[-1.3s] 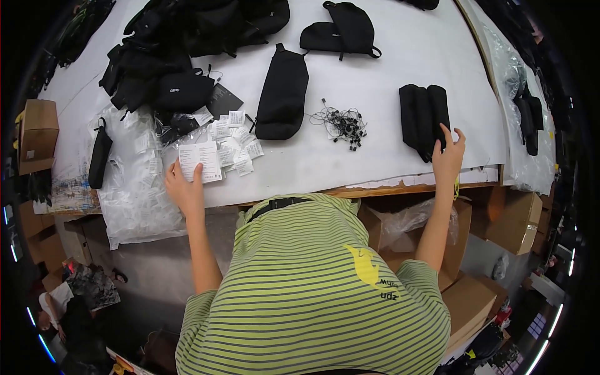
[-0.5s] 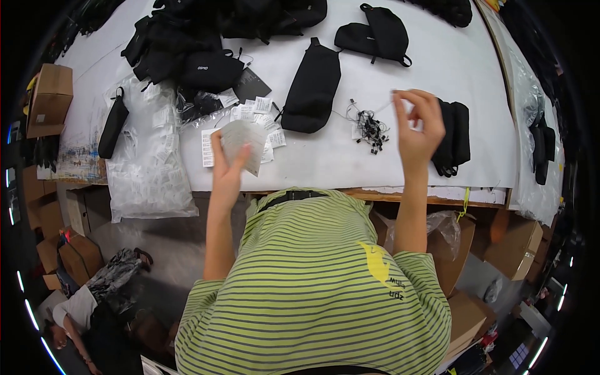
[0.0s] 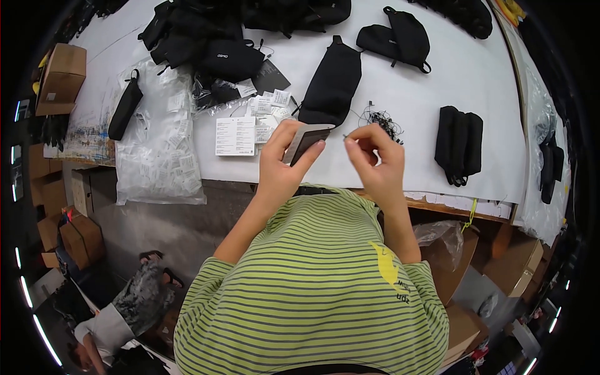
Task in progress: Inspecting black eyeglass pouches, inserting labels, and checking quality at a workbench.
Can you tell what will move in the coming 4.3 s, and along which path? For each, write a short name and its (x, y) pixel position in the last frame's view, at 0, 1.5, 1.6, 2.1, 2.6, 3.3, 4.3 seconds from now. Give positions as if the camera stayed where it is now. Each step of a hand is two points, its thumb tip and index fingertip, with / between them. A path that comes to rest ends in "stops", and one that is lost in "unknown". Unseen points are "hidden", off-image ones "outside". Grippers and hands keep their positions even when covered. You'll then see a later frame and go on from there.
black zippered pouch: (332, 84) (331, 92) (334, 99) (327, 125) (347, 121) (332, 113) (341, 126)
black and white hang tag cards: (307, 142) (370, 150) (372, 142) (373, 144) (374, 148) hidden (384, 172)
thin black tag string: (348, 137) (381, 147) (383, 138) (379, 136) (372, 133) (371, 144) (373, 149)
left hand: (321, 146)/(316, 136) (339, 42)/(336, 43) (342, 52)/(340, 51) (329, 124)/(330, 118) (339, 129)/(339, 124) (364, 156)/(355, 156) (317, 138)/(319, 126)
right hand: (349, 142)/(354, 142) (381, 148)/(380, 151) (382, 140)/(381, 142) (346, 132)/(348, 125) (402, 136)/(405, 131) (379, 150)/(387, 136) (396, 138)/(401, 129)

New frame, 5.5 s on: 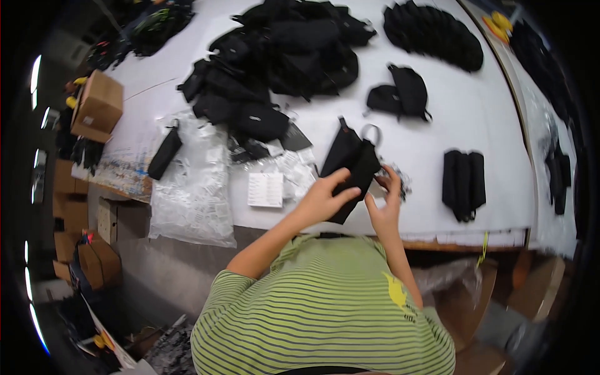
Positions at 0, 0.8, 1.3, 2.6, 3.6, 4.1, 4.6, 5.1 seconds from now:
black zippered pouch: (354, 178) (333, 224) (338, 232) (332, 213) (333, 170) (336, 180) (310, 159) (354, 193)
black and white hang tag cards: hidden (428, 172) (404, 165) hidden hidden hidden hidden hidden
left hand: (357, 191)/(348, 180) (326, 224)/(321, 221) (334, 242)/(326, 238) (306, 158)/(299, 146) (326, 167)/(336, 163) (335, 182)/(335, 169) (304, 158)/(308, 151) (359, 199)/(359, 183)
right hand: (365, 193)/(384, 168) (425, 176)/(421, 175) (410, 158)/(399, 165) (352, 225)/(357, 217) (362, 198)/(363, 193) (360, 206)/(361, 201) (374, 199)/(375, 187) (386, 160)/(388, 151)

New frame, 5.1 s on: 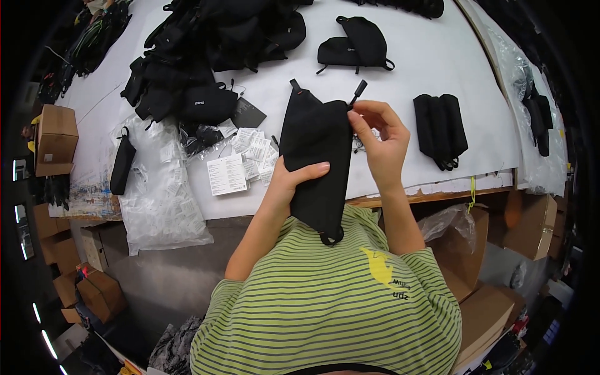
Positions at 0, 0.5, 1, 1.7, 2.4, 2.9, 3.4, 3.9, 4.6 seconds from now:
black zippered pouch: (319, 159) (321, 165) (310, 162) (300, 153) (291, 153) (272, 145) (273, 138) (293, 153) (286, 135)
left hand: (326, 166)/(324, 146) (323, 161)/(327, 144) (305, 148)/(315, 138) (294, 134)/(307, 127) (280, 128)/(295, 124) (260, 120)/(280, 117) (279, 142)/(283, 131) (300, 167)/(296, 142) (269, 140)/(286, 132)
right hand: (349, 115)/(350, 105) (357, 115)/(364, 114) (344, 128)/(351, 124) (338, 148)/(339, 143) (328, 147)/(329, 142) (315, 197)/(312, 194) (313, 184)/(312, 179) (328, 141)/(328, 136) (314, 187)/(292, 161)

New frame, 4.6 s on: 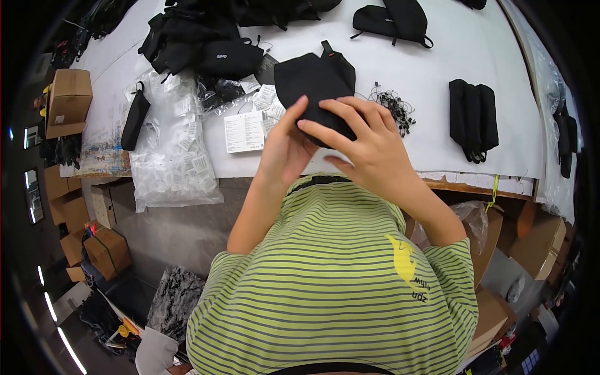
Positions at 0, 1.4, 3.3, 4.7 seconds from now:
black zippered pouch: (312, 94) (489, 120) stops
black and white hang tag cards: hidden (301, 99) (323, 129) (328, 136)
left hand: (293, 99)/(311, 94) outside (339, 137)/(330, 111) (337, 136)/(338, 118)
right hand: (337, 154)/(317, 123) (491, 152)/(501, 136) (353, 126)/(363, 106) (347, 118)/(354, 118)

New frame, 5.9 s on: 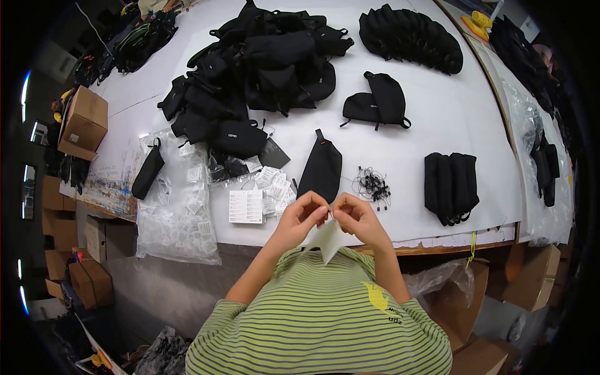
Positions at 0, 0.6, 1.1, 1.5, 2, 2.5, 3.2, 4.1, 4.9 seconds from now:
black zippered pouch: (321, 172) (317, 167) (336, 185) (331, 191) (334, 187) (333, 196) (330, 196) (332, 207) (344, 216)
black and white hang tag cards: (327, 239) (343, 217) (334, 212) (327, 209) (316, 204) (342, 230) (344, 241) hidden (369, 259)
thin black tag string: (330, 211) (352, 209) (337, 209) (324, 209) (330, 197) (345, 218) (348, 219) hidden hidden
left hand: (326, 209)/(326, 210) (322, 125)/(313, 126) (325, 199)/(328, 187) (318, 211)/(321, 205) (300, 193)/(300, 190) (328, 216)/(328, 214) (343, 223)/(340, 224) (363, 255)/(359, 249) (330, 223)/(338, 215)
right hand: (331, 214)/(334, 215) (353, 211)/(354, 215) (337, 205)/(338, 203) (328, 217)/(329, 213) (354, 207)/(357, 199) (366, 205)/(364, 198) (353, 206)/(352, 201) (339, 204)/(343, 199) (355, 208)/(358, 206)

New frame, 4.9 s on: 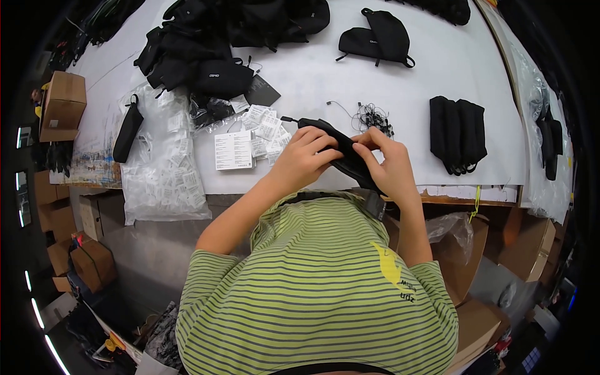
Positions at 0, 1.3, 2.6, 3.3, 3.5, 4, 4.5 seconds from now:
black zippered pouch: (345, 155) (303, 196) (311, 205) (310, 192) (322, 183) (317, 186) (319, 161)
black and white hang tag cards: (374, 204) (373, 178) (367, 103) (353, 103) (308, 159) hidden hidden
thin black tag string: hidden (352, 173) (356, 150) (362, 139) hidden hidden hidden
left hand: (329, 164)/(337, 154) (291, 202)/(292, 197) (303, 217)/(294, 210) (303, 204)/(294, 196) (313, 193)/(309, 180) (277, 129)/(269, 122) (272, 127)/(260, 121)
right hand: (357, 146)/(361, 144) (356, 193)/(352, 171) (377, 93)/(365, 112) (358, 99)/(361, 115) (323, 166)/(341, 160) (336, 198)/(345, 186) (334, 179)/(348, 173)

